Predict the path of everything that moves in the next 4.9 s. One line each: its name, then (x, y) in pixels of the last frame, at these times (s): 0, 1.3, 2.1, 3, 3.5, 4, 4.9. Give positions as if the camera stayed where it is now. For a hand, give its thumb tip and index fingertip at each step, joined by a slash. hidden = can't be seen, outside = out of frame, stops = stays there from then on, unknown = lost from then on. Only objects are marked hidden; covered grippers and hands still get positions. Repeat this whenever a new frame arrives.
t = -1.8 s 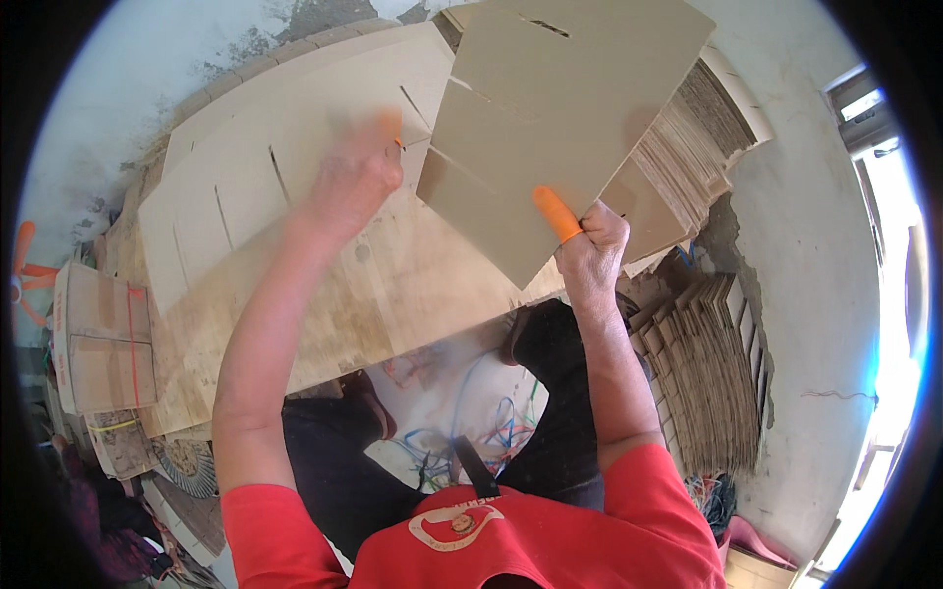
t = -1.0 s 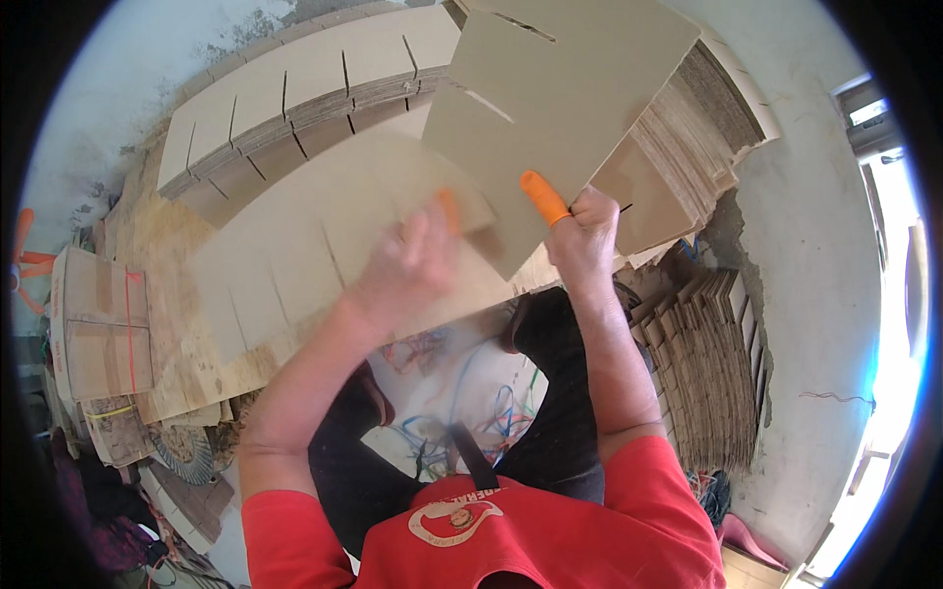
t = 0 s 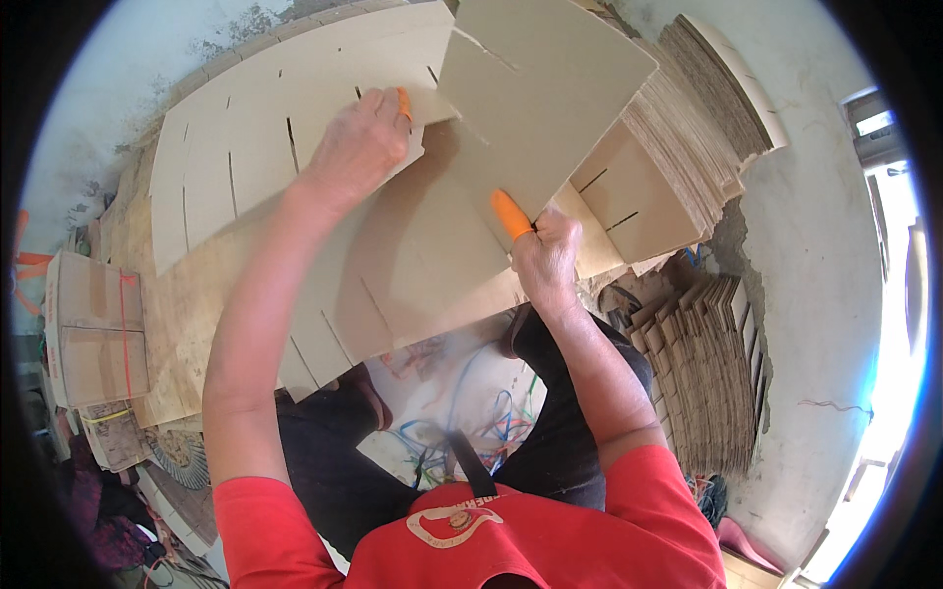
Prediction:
short slotted cardboard sheet: (536, 110) (508, 120) (507, 124) (535, 223) (546, 230) stops
long slotted cardboard strip: (413, 272) (474, 305) (483, 312) (439, 302) (466, 313) (448, 323) (414, 331)
long slotted cardboard strip: (287, 147) (408, 257) (419, 257) (408, 249) (381, 267) stops
long slotted cardboard strip: (280, 66) (284, 91) (291, 132) (375, 215) (381, 209) (381, 209) (270, 260)
short slotted cardboard sheet: hidden hidden hidden (602, 153) (606, 160) (586, 183) (503, 204)
left hand: (380, 132)/(387, 123) (362, 90)/(362, 73) (406, 132)/(420, 102) (394, 302)/(374, 275) (400, 302)/(397, 295) (421, 307)/(410, 293) (357, 200)/(343, 202)
right hand: (509, 211)/(506, 211) (520, 194)/(529, 188) (526, 193)/(545, 187) (592, 152)/(607, 137) (667, 175)/(674, 166) (680, 179)/(684, 109) (599, 213)/(587, 150)

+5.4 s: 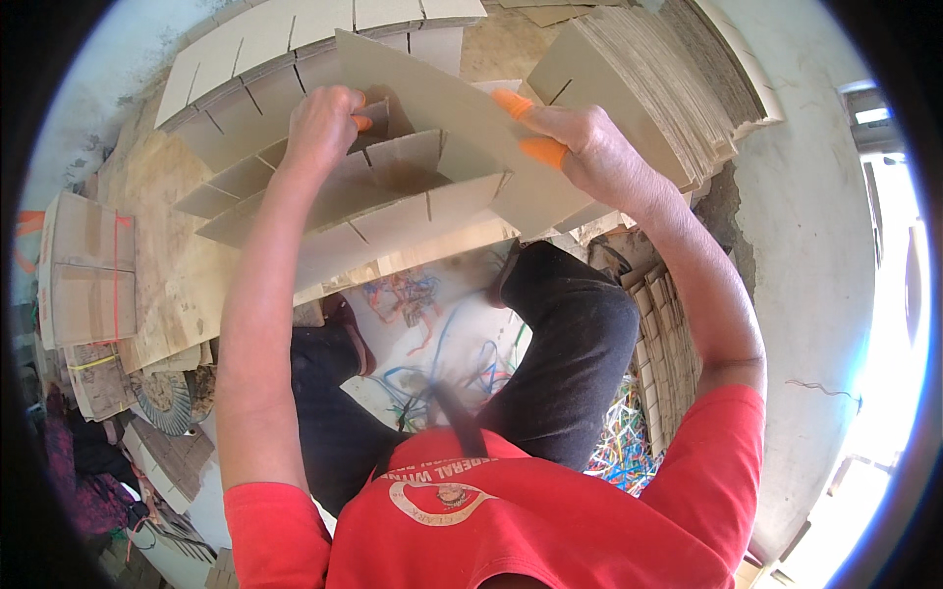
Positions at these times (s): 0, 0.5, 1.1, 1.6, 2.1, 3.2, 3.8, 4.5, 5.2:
long slotted cardboard strip: (398, 231) (398, 231) (452, 225) (443, 230) (443, 228) (404, 243) (390, 245) (381, 247) (380, 248)
long slotted cardboard strip: (273, 165) (271, 157) (296, 148) stops
short slotted cardboard sheet: (457, 125) (449, 137) (458, 159) (458, 159) (458, 159) hidden hidden hidden hidden
short slotted cardboard sheet: hidden hidden (616, 106) (589, 107) (591, 105) (554, 118) (641, 84) (435, 128) (396, 158)
short slotted cardboard sheet: hidden hidden hidden hidden hidden (583, 280) (568, 252) stops
short slotted cardboard sheet: hidden hidden hidden hidden hidden (443, 128) (428, 171) stops
left hand: (358, 117)/(340, 123) (370, 105)/(357, 95) (446, 201)/(435, 187) (399, 226)/(383, 206) (403, 225)/(390, 207) (400, 221)/(386, 205) (378, 232)/(357, 198) (380, 222)/(376, 207) (383, 223)/(383, 209)
right hand: (532, 147)/(503, 110) (522, 152)/(486, 110) (568, 125)/(551, 104) (632, 139)/(636, 115) (640, 129)/(641, 115) (620, 112)/(614, 123) (728, 67)/(722, 42) (475, 74)/(461, 31) (434, 131)/(422, 110)

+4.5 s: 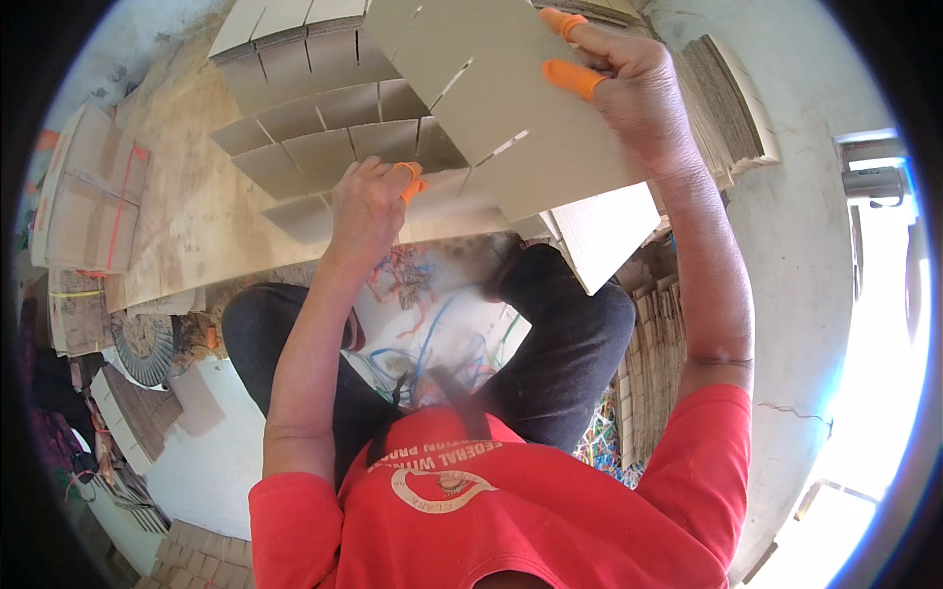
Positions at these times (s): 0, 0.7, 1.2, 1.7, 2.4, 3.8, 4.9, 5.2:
long slotted cardboard strip: (420, 206) (418, 207) (420, 205) (442, 199) (400, 195) (375, 198) (391, 209) (391, 209)
short slotted cardboard sheet: (508, 103) (464, 123) (440, 126) (403, 100) (440, 144) stops
short slotted cardboard sheet: (601, 228) (601, 228) (601, 228) (570, 158) (598, 104) (374, 132) (375, 162) (375, 162)
short slotted cardboard sheet: (500, 134) (500, 134) (500, 134) (500, 134) (500, 134) (500, 134) (500, 134) (552, 159)
left hand: (419, 185)/(419, 171) (422, 187)/(425, 174) (420, 182)/(424, 169) (446, 187)/(457, 122) (362, 195)/(351, 160) (360, 182)/(366, 169) (293, 115)/(307, 92) (285, 108)/(287, 74)
right hand: (548, 69)/(542, 33) (499, 108)/(492, 89) (466, 119)/(449, 99) (623, 112)/(644, 82) (663, 56)/(664, 35) (384, 112)/(382, 73) (432, 158)/(417, 137) (604, 143)/(623, 124)

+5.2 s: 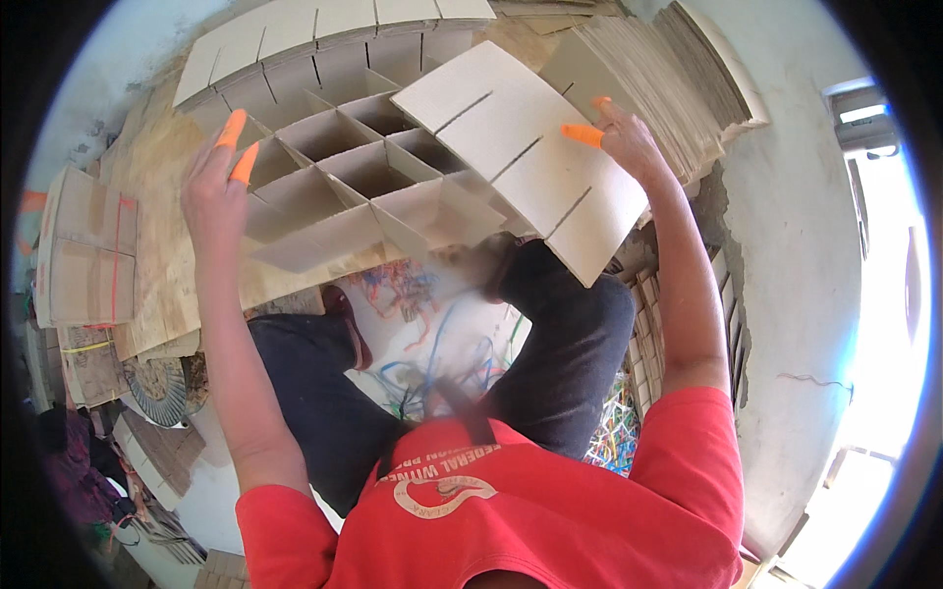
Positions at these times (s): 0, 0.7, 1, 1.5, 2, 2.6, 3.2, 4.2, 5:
long slotted cardboard strip: (376, 233) (376, 233) (325, 247) (318, 250) (316, 247) (319, 254) (356, 251) (417, 158) (101, 194)
long slotted cardboard strip: (339, 177) (339, 177) (339, 177) (339, 177) (339, 177) (339, 177) (348, 157) hidden hidden
short slotted cardboard sheet: (342, 191) (342, 191) (342, 191) (342, 191) (342, 191) (342, 191) (348, 137) hidden hidden
short slotted cardboard sheet: (523, 155) (589, 95) (352, 158) (276, 173) (265, 199) (264, 211) (306, 227) hidden hidden
short slotted cardboard sheet: hidden (518, 139) (518, 139) (518, 139) (518, 139) (518, 139) (518, 139) (624, 124) (644, 76)
left hand: (246, 151)/(241, 119) (261, 249)/(236, 224) (282, 252)/(273, 229) (284, 248)/(278, 240) (288, 244)/(282, 240) (285, 243)/(281, 229) (293, 242)/(260, 193) (310, 167)/(306, 138) (121, 321)/(104, 321)
right hand: (577, 129)/(595, 105) (665, 68)/(658, 52) (389, 53)/(378, 1) (272, 82)/(242, 47) (256, 147)/(247, 140) (311, 234)/(306, 223) (296, 230)/(290, 221) (677, 90)/(668, 89) (694, 75)/(690, 67)

